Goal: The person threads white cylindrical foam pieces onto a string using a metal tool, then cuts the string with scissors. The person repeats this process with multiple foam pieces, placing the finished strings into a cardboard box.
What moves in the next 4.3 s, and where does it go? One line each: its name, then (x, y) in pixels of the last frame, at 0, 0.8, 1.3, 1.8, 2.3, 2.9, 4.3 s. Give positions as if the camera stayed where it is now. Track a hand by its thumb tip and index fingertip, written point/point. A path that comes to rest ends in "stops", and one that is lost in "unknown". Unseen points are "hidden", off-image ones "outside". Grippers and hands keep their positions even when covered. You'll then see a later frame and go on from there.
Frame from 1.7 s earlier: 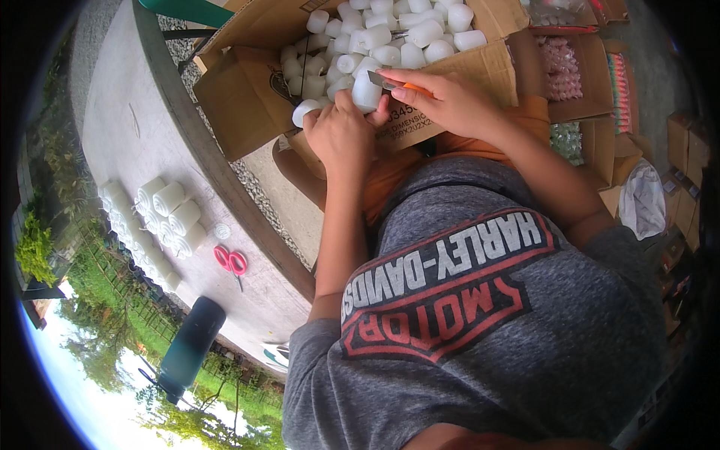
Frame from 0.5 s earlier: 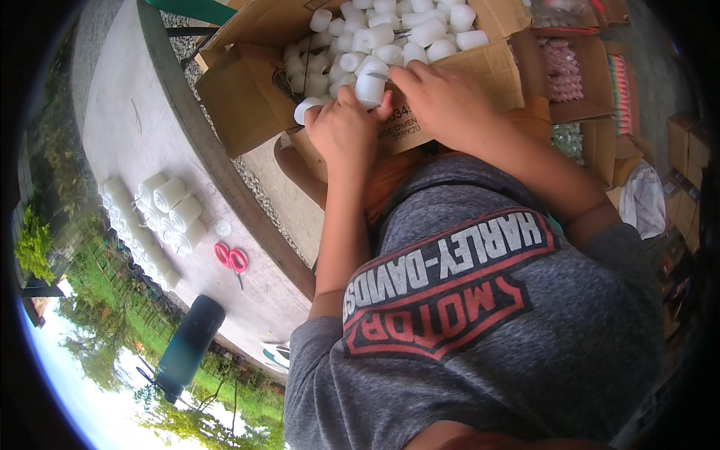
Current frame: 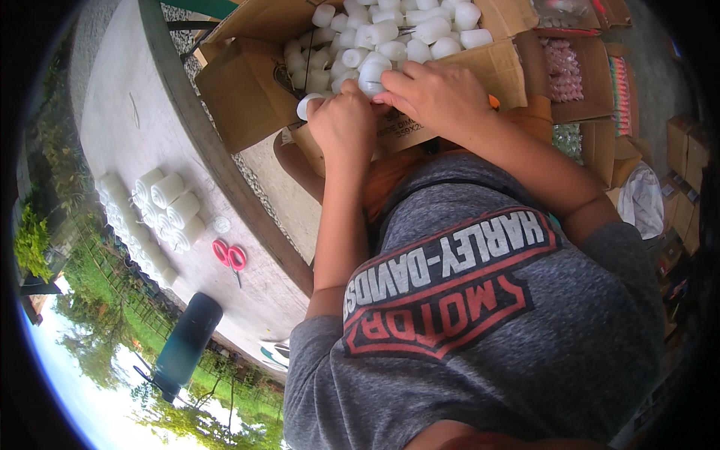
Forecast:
orange utility knife: (491, 101) (493, 80) (489, 86) (484, 83) (492, 84) (365, 70) (151, 157)
pink-handled scissors: (231, 259) (231, 259) (231, 259) (231, 259) (231, 259) (231, 259) (267, 260)
string of white cylinders: (372, 79) (373, 76) (359, 76) (357, 75) (360, 76) (348, 78) (363, 106)
left hand: (385, 100)/(354, 100) (378, 105)/(355, 100) (378, 91)/(346, 99) (377, 90)/(346, 98) (378, 93)/(348, 95) (373, 90)/(343, 88) (383, 111)/(367, 85)
right hand: (385, 98)/(404, 85) (387, 102)/(397, 80) (375, 99)/(394, 67) (368, 107)/(391, 85) (375, 106)/(401, 82) (368, 91)/(379, 68) (295, 246)/(273, 225)

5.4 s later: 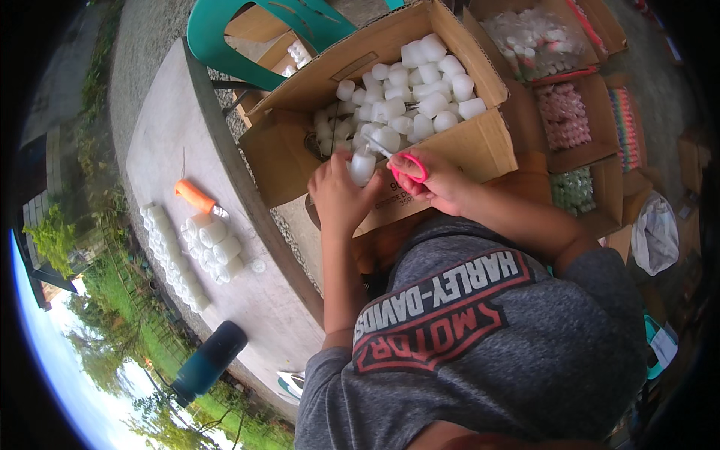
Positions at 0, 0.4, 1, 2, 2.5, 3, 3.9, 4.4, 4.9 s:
pink-handled scissors: (398, 162) (411, 165) (389, 182) (419, 156) (451, 124) (429, 182) (418, 168) (417, 170) (437, 164)
string of white cylinders: (361, 166) (342, 174) (353, 173) (394, 154) (416, 134) (369, 154) (381, 159) (381, 161) (413, 151)
left hand: (366, 176)/(346, 156) (344, 187)/(332, 170) (369, 176)/(345, 153) (381, 171)/(356, 126) (411, 158)/(399, 136) (358, 143)/(369, 129) (379, 154)/(387, 131) (379, 158)/(387, 132) (399, 143)/(402, 123)
right hand: (397, 153)/(399, 173) (405, 150)/(407, 181) (380, 168)/(379, 190) (389, 171)/(399, 138) (425, 124)/(422, 119) (413, 178)/(411, 198) (399, 174)/(411, 185) (397, 173)/(405, 186) (408, 170)/(420, 133)

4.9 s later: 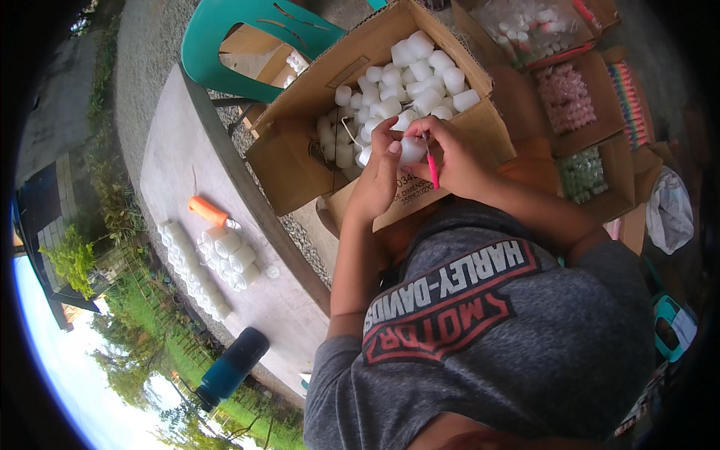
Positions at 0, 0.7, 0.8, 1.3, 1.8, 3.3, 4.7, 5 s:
pink-handled scissors: (431, 161) (439, 172) (430, 173) (415, 166) (427, 141) (417, 178) (378, 100) (379, 61)
string of white cylinders: (409, 150) (378, 162) (377, 163) (375, 171) (383, 176) (388, 146) hidden hidden
left hand: (394, 144)/(397, 123) (387, 166)/(386, 142) (382, 167)/(382, 140) (368, 175)/(383, 137) (382, 165)/(376, 142) (376, 157)/(381, 162) (334, 123)/(332, 114) (343, 120)/(339, 110)
right hand: (406, 169)/(413, 132) (416, 165)/(430, 170) (410, 172)/(428, 178) (400, 167)/(406, 171) (412, 137)/(422, 150) (395, 167)/(408, 179) (405, 72)/(402, 67) (401, 71)/(396, 69)

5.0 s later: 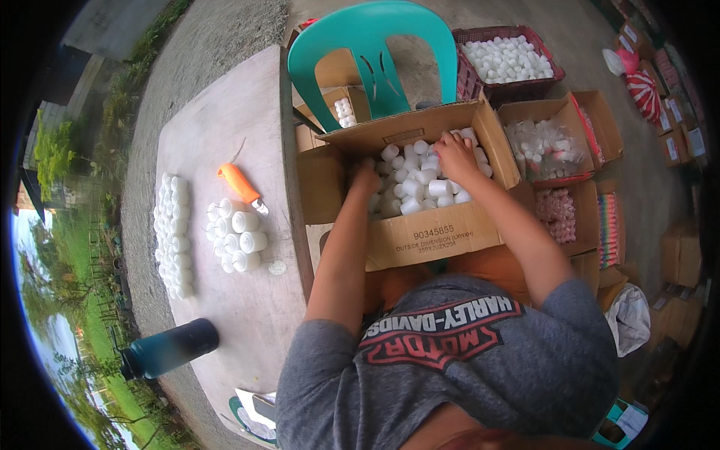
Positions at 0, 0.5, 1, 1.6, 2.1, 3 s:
pink-handled scissors: (454, 136) (428, 149) stops
metal pliers: hidden hidden (459, 153) (469, 189) (449, 206) (448, 204)
white cylinder: hidden (378, 153) (377, 163) (387, 195) (406, 206) (431, 212)
left hand: (372, 175)/(371, 166) (379, 157)/(372, 148) (362, 167)/(380, 163) (408, 206)/(393, 178) (418, 210)/(405, 194) (430, 215)/(422, 189)
right hand: (444, 153)/(440, 151) (439, 183)/(440, 174) (477, 145)/(470, 136) (454, 211)/(448, 200) (453, 230)/(458, 222) (456, 218)/(458, 215)

